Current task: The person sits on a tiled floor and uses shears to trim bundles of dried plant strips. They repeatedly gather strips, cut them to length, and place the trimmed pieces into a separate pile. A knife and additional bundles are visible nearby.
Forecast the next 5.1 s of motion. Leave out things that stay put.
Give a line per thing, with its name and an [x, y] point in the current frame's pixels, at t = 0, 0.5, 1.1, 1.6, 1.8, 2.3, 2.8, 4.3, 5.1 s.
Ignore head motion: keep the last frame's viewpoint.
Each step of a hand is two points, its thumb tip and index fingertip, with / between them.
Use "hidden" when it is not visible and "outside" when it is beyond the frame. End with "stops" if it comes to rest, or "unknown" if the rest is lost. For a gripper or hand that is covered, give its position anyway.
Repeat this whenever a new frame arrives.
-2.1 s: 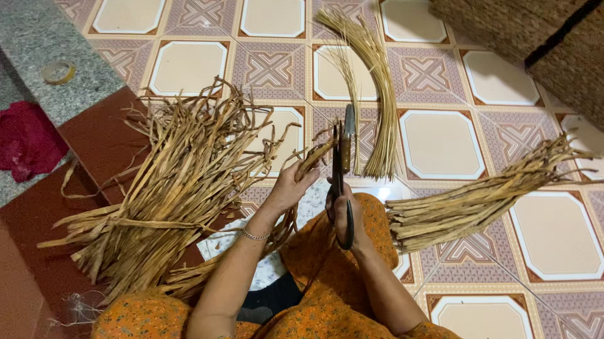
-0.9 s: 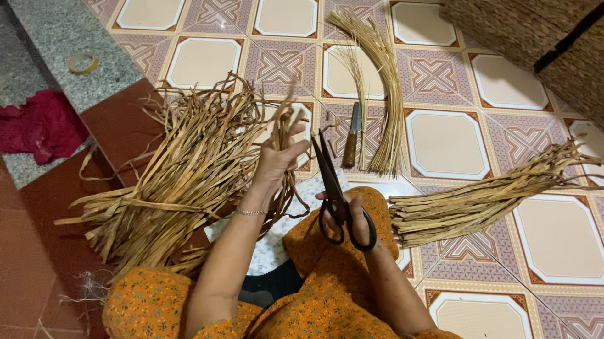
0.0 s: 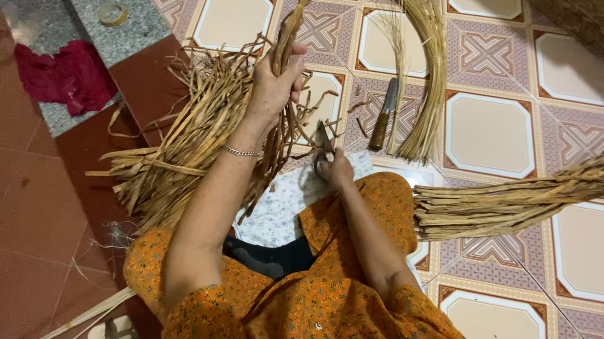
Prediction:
black-handled shears: [327, 151] [330, 170] stops
handful of dried plant strips: [281, 94] [312, 102] [348, 73] [272, 52] [276, 104] [333, 130] [340, 157] [326, 152] [325, 148]
left hand: [299, 59]/[304, 52] [343, 51]/[340, 36] [362, 113]/[343, 55] [259, 26]/[285, 37] [241, 80]/[257, 81] [320, 174]/[333, 164] [311, 113]/[331, 123] [330, 129]/[325, 110] [331, 147]/[328, 136]
right hand: [322, 162]/[335, 151] [278, 164]/[284, 142] [341, 28]/[336, 44] [368, 63]/[364, 66] [333, 137]/[300, 125] [357, 104]/[356, 87] [337, 154]/[331, 140] [317, 159]/[322, 152] [319, 151]/[319, 154]

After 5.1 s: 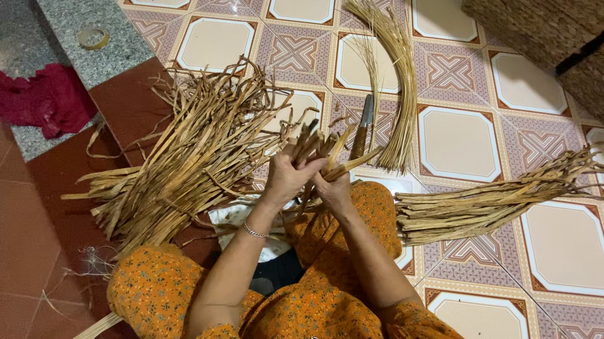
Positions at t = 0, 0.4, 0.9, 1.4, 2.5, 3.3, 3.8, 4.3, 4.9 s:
handful of dried plant strips: [316, 165] [307, 165] [313, 169] [285, 170] [296, 174] [202, 127] [207, 106] [285, 164] [293, 165]
left hand: [321, 163]/[318, 154] [299, 149]/[294, 160] [315, 167]/[316, 159] [283, 148]/[288, 153] [305, 162]/[316, 162] [141, 78]/[155, 116] [212, 98]/[215, 105] [295, 142]/[304, 143] [309, 151]/[308, 151]
right hand: [310, 168]/[310, 171] [318, 162]/[313, 166] [321, 161]/[318, 170] [309, 181]/[302, 176] [293, 224]/[297, 221] [315, 181]/[317, 171] [310, 189]/[309, 187] [305, 193]/[304, 181] [302, 201]/[301, 198]

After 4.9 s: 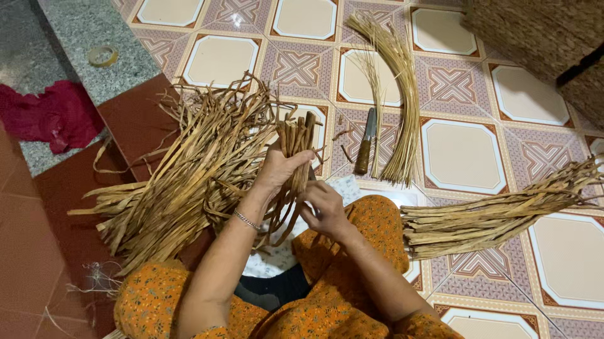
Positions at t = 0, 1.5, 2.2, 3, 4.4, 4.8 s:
black-handled shears: [314, 167] [314, 167] [309, 173] hidden [339, 185] [354, 185]
handful of dried plant strips: [294, 168] [280, 165] [278, 165] [289, 171] [293, 177] [297, 177]
left hand: [310, 154]/[309, 154] [294, 144]/[296, 145] [291, 143]/[293, 145] [310, 148]/[309, 149] [316, 157]/[316, 160] [320, 160]/[321, 160]
right hand: [303, 203]/[303, 200] [307, 183]/[317, 175] [313, 185]/[328, 174] [336, 194]/[324, 171] [340, 202]/[330, 182] [342, 200]/[330, 193]

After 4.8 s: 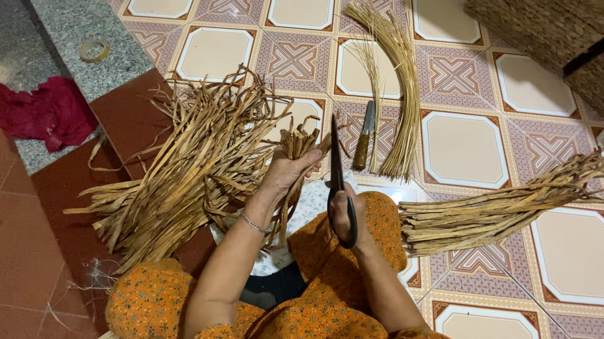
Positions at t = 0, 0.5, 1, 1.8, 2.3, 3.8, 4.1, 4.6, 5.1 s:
black-handled shears: [339, 186] [353, 166] [351, 159] [339, 172] [329, 183] [338, 158] [342, 166] [343, 146] [333, 168]
left hand: [318, 154]/[319, 153] [319, 158]/[324, 155] [321, 163]/[322, 157] [303, 153]/[304, 152] [309, 155]/[305, 150] [308, 159]/[306, 155] [306, 156]/[302, 157] [310, 170]/[315, 176] [299, 158]/[299, 161]
right hand: [341, 194]/[329, 186] [320, 177]/[341, 155] [325, 171]/[337, 165] [340, 176]/[329, 174] [329, 191]/[323, 177] [316, 172]/[326, 165] [328, 172]/[340, 167] [321, 159]/[331, 144] [325, 173]/[324, 167]

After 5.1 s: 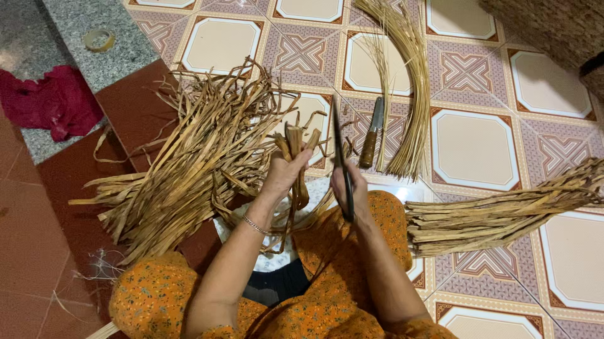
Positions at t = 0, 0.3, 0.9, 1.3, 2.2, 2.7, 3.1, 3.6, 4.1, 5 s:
black-handled shears: [342, 164] [330, 180] [331, 184] [379, 172] [337, 183] [336, 184] [335, 183] [366, 170] [344, 182] [339, 186]
left hand: [308, 152]/[308, 155] [309, 147]/[307, 146] [312, 151]/[315, 151] [319, 141]/[315, 143] [312, 144]/[311, 137] [316, 145]/[316, 146] [319, 147]/[317, 145] [317, 144]/[321, 140] [311, 139]/[312, 147] [314, 144]/[315, 141]
right hand: [334, 169]/[333, 162] [331, 188]/[325, 174] [333, 187]/[325, 184] [386, 169]/[366, 165] [340, 189]/[332, 172] [336, 191]/[338, 174] [334, 190]/[330, 186] [368, 176]/[352, 168] [345, 185]/[339, 173] [340, 194]/[334, 174]

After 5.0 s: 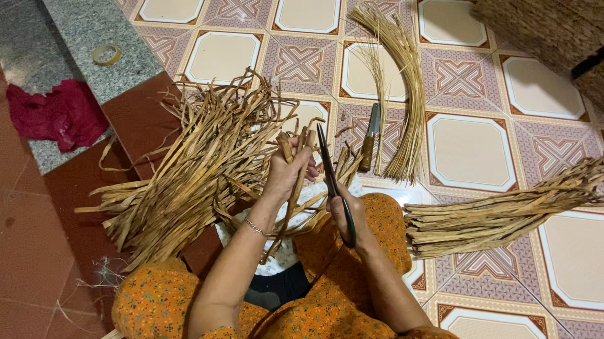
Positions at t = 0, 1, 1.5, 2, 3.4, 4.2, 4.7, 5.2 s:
black-handled shears: [334, 188] [333, 189] [332, 189] [369, 175] [333, 187] [334, 189] [335, 187] [388, 174]
handful of dried plant strips: [297, 177] [301, 176] [296, 180] [301, 172] [295, 172] [302, 171] [305, 172] [299, 161]
left hand: [308, 148]/[310, 145] [307, 152]/[309, 154] [309, 153]/[308, 155] [311, 144]/[312, 143] [315, 156]/[316, 157] [311, 151]/[310, 149] [317, 154]/[315, 155] [316, 147]/[309, 142]
right hand: [335, 196]/[329, 177] [334, 201]/[328, 180] [332, 199]/[328, 184] [374, 180]/[355, 172] [334, 193]/[330, 184] [338, 198]/[332, 178] [337, 191]/[330, 185] [400, 174]/[372, 169]

